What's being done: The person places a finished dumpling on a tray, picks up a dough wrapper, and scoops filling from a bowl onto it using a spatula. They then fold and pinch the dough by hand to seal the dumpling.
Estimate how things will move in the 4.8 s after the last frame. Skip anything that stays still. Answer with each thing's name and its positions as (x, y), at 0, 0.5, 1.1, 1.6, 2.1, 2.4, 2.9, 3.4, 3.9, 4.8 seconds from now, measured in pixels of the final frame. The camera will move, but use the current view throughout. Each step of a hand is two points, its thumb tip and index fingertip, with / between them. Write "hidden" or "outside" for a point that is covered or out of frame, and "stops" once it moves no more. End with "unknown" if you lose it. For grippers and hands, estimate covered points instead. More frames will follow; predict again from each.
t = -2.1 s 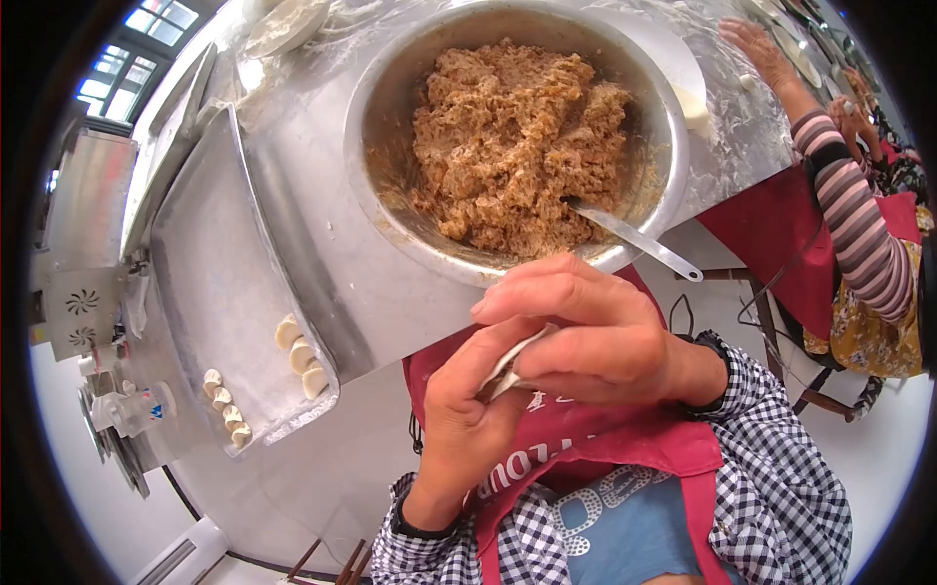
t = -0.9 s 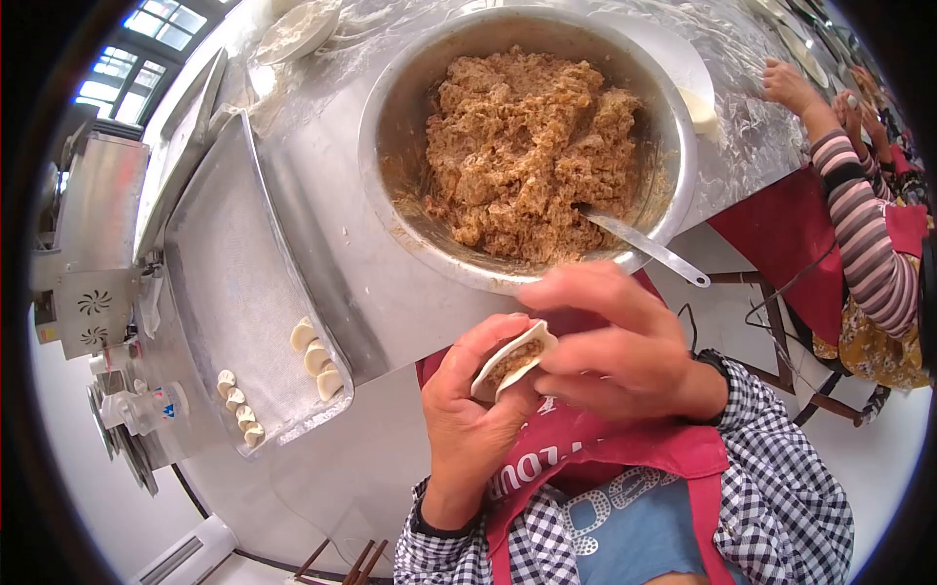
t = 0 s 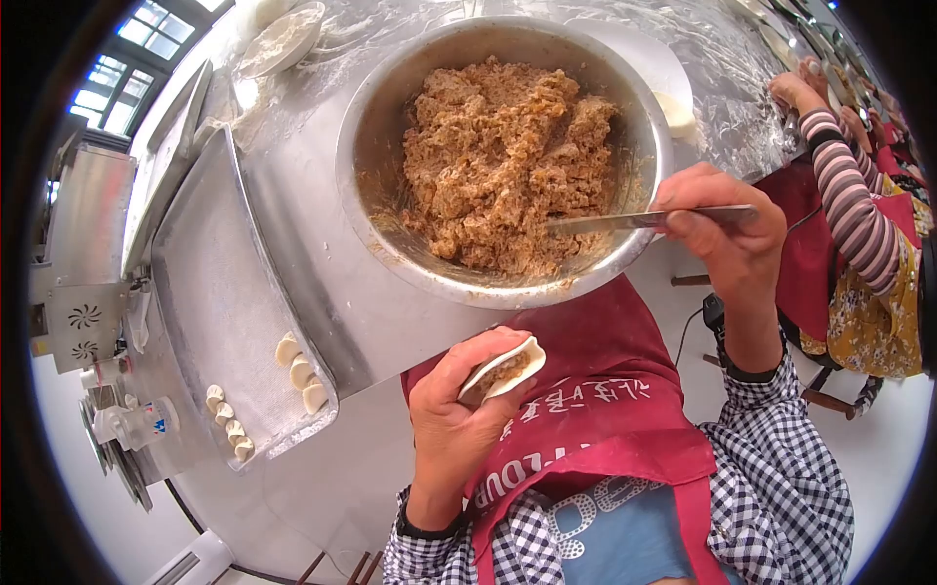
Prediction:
white dumpling with meat filling: (502, 373) (505, 372) (495, 369) (480, 369) (475, 369) (479, 370) (480, 373) (477, 370) (480, 374) (486, 374)
flat metal filling spatula: (651, 219) (608, 315) (642, 276) (629, 240) (634, 245) stops
left hand: (523, 380)/(514, 341) (533, 383)/(517, 335) (522, 379)/(503, 334) (502, 374)/(492, 340) (509, 383)/(484, 336) (512, 370)/(482, 326) (513, 370)/(484, 330) (517, 368)/(485, 320) (505, 376)/(486, 323) (507, 380)/(491, 324)
right hand: (671, 225)/(670, 207) (682, 278)/(662, 261) (700, 248)/(684, 240) (661, 324)/(681, 273) (516, 374)/(522, 336) (509, 376)/(514, 344) (509, 370)/(518, 350) (504, 360)/(515, 340) (500, 358)/(511, 341) (500, 372)/(511, 347)

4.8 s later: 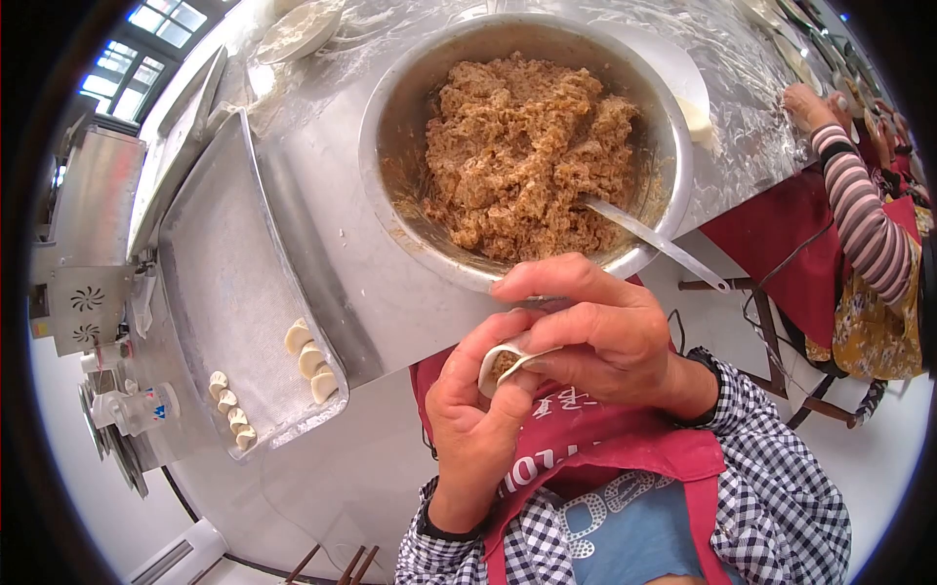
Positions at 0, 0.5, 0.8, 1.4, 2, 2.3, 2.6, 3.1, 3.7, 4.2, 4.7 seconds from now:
white dumpling with meat filling: (511, 364) (525, 368) (513, 362) (534, 363) (524, 358) (522, 364) (539, 359) (526, 353) (540, 362) (526, 353) (529, 356)
right hand: (526, 362)/(539, 338) (525, 386)/(532, 342) (529, 380)/(540, 356) (530, 379)/(541, 340) (523, 378)/(533, 339) (533, 365)/(545, 344) (529, 377)/(547, 337) (524, 381)/(534, 344) (530, 375)/(536, 337) (524, 364)/(534, 339) (538, 382)/(543, 349)

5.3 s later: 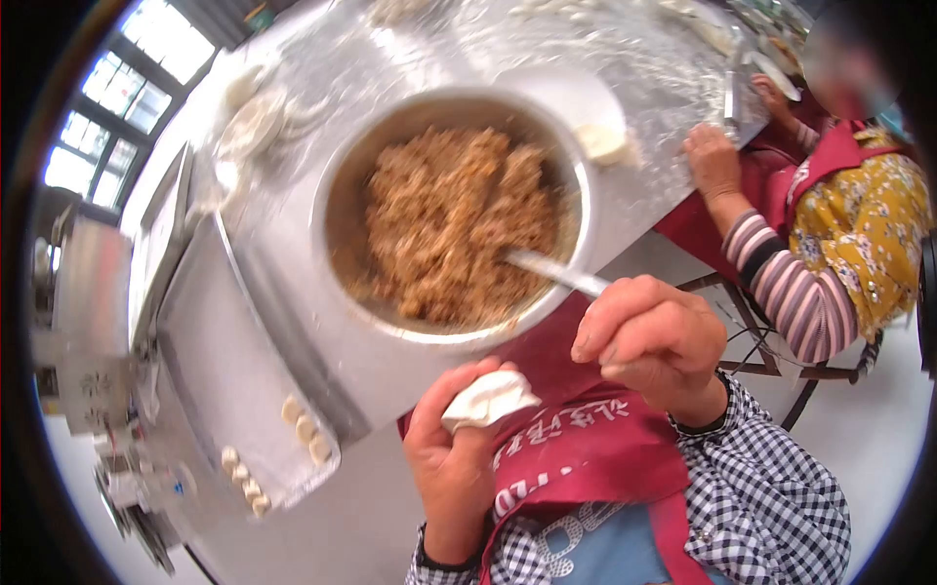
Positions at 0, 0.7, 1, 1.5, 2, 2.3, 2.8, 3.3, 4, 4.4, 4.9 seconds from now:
white dumpling with meat filling: (490, 399) (500, 385) (488, 370) (471, 385) (470, 384) (465, 380) (459, 389) (456, 395) (479, 395) (475, 396) (466, 391)
flat metal filling spatula: (574, 279) (574, 279) (574, 279) (574, 279) (574, 279) (574, 279) (574, 279) (566, 238) (558, 333) (523, 383) (533, 357)
left hand: (486, 406)/(470, 366) (499, 380)/(490, 346) (479, 382)/(462, 340) (476, 395)/(454, 351) (477, 395)/(455, 347) (468, 396)/(464, 346) (458, 396)/(450, 348) (451, 400)/(448, 354) (484, 395)/(465, 355) (482, 396)/(464, 356) (471, 394)/(460, 351)
right hand: (592, 371)/(611, 352) (623, 178)/(635, 151) (663, 179)/(673, 179) (479, 408)/(471, 378) (470, 402)/(470, 376) (477, 408)/(474, 377) (595, 315)/(608, 240) (550, 251)/(546, 237) (582, 329)/(573, 306) (568, 401)/(559, 385) (582, 399)/(578, 386)

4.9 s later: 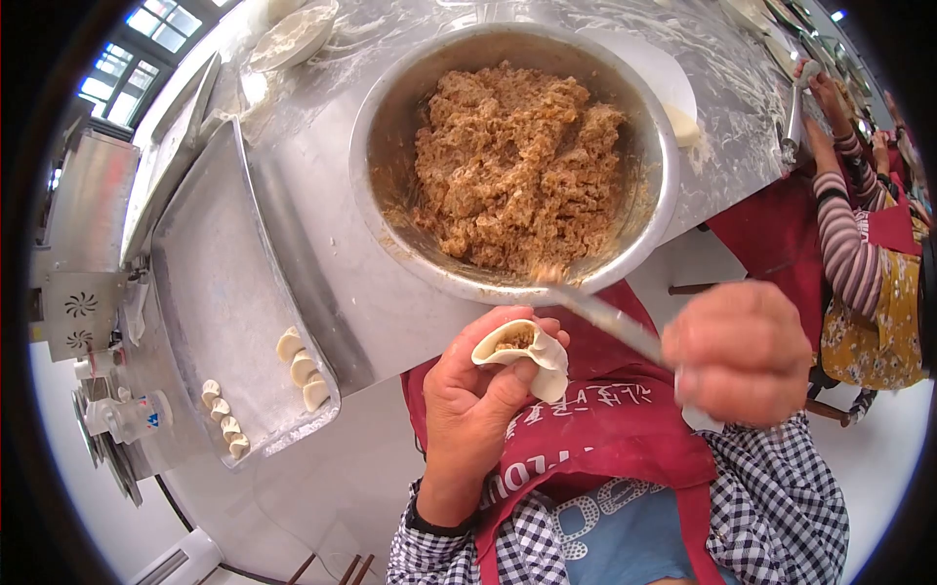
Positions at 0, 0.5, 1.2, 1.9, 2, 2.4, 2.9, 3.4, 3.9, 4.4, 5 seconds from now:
white dumpling with meat filling: (523, 355) (521, 344) (527, 349) (506, 347) (513, 347) (547, 339) (537, 344) (541, 358) (536, 342) (540, 355) (544, 349)
flat metal filling spatula: (630, 331) (674, 257) (674, 257) (669, 236) (661, 234) (653, 224) stops
left hand: (530, 360)/(520, 308) (520, 351)/(517, 304) (530, 357)/(512, 312) (506, 355)/(482, 307) (516, 353)/(491, 306) (545, 353)/(534, 298) (545, 362)/(518, 307) (551, 365)/(539, 311) (544, 359)/(529, 300) (553, 359)/(537, 306) (537, 355)/(527, 303)
right hand: (675, 387)/(686, 373) (699, 326)/(708, 259) (629, 326)/(637, 305) (688, 252)/(699, 238) (675, 244)/(684, 229) (639, 343)/(671, 291) (553, 363)/(574, 337) (556, 367)/(569, 340) (552, 356)/(563, 337) (553, 357)/(554, 340) (544, 350)/(554, 328)

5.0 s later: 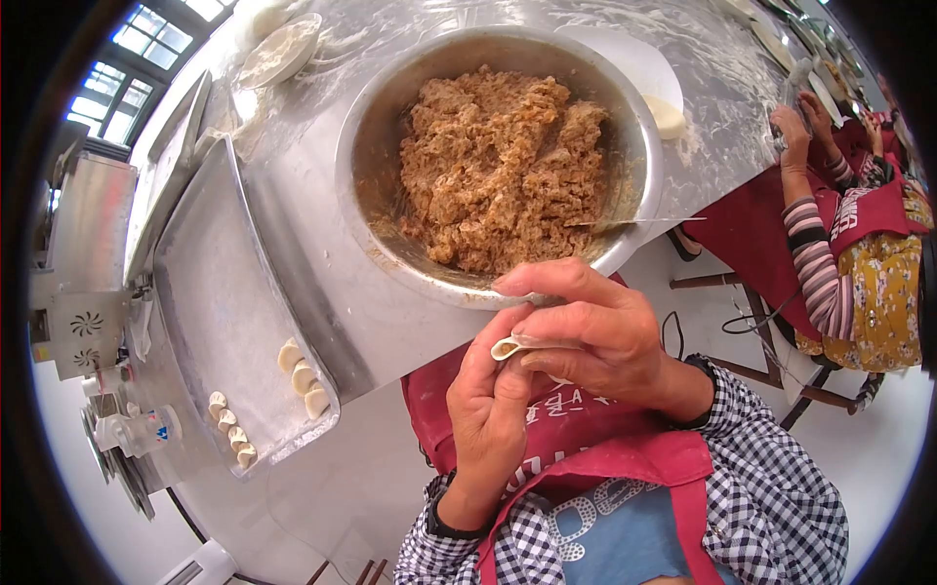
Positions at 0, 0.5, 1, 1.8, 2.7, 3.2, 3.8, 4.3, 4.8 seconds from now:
white dumpling with meat filling: (527, 351) (536, 360) (545, 368) (551, 379) (554, 372) (534, 377) (544, 364) (536, 348) (530, 355)
left hand: (522, 357)/(511, 306) (522, 373)/(501, 300) (507, 367)/(532, 315) (475, 348)/(541, 326) (485, 360)/(542, 324) (474, 356)/(546, 327) (496, 348)/(530, 318) (495, 348)/(528, 311) (481, 347)/(523, 308)
right hand: (525, 353)/(533, 330) (527, 362)/(535, 344) (531, 362)/(541, 341) (541, 377)/(537, 360) (533, 398)/(537, 365) (534, 396)/(528, 355) (527, 380)/(529, 354) (533, 373)/(529, 360) (526, 382)/(528, 363)

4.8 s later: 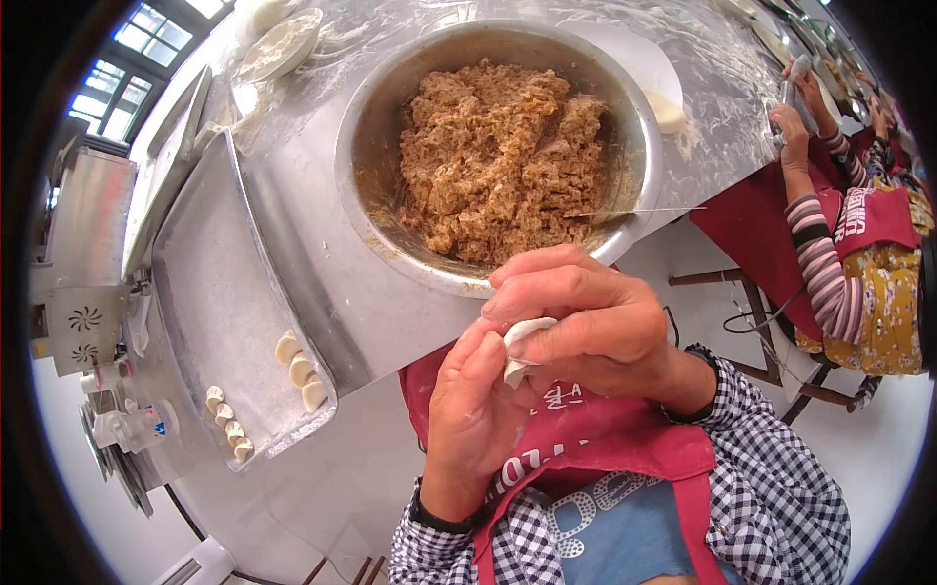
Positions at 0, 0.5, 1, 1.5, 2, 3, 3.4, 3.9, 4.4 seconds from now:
white dumpling with meat filling: (529, 344) (516, 354) (510, 355) (509, 372) (526, 352) (546, 349) stops
left hand: (480, 336)/(522, 297) (466, 331)/(514, 288) (466, 328)/(506, 290) (458, 337)/(501, 296) (460, 326)/(534, 301) (494, 318)/(557, 303) (498, 318)/(563, 312) (494, 313)/(556, 305) (487, 324)/(565, 311)
right hand: (525, 371)/(527, 351) (507, 361)/(507, 324) (503, 365)/(499, 323) (515, 378)/(503, 345) (528, 375)/(530, 348) (542, 383)/(550, 372) (540, 396)/(547, 381) (545, 398)/(550, 379) (545, 399)/(541, 380)

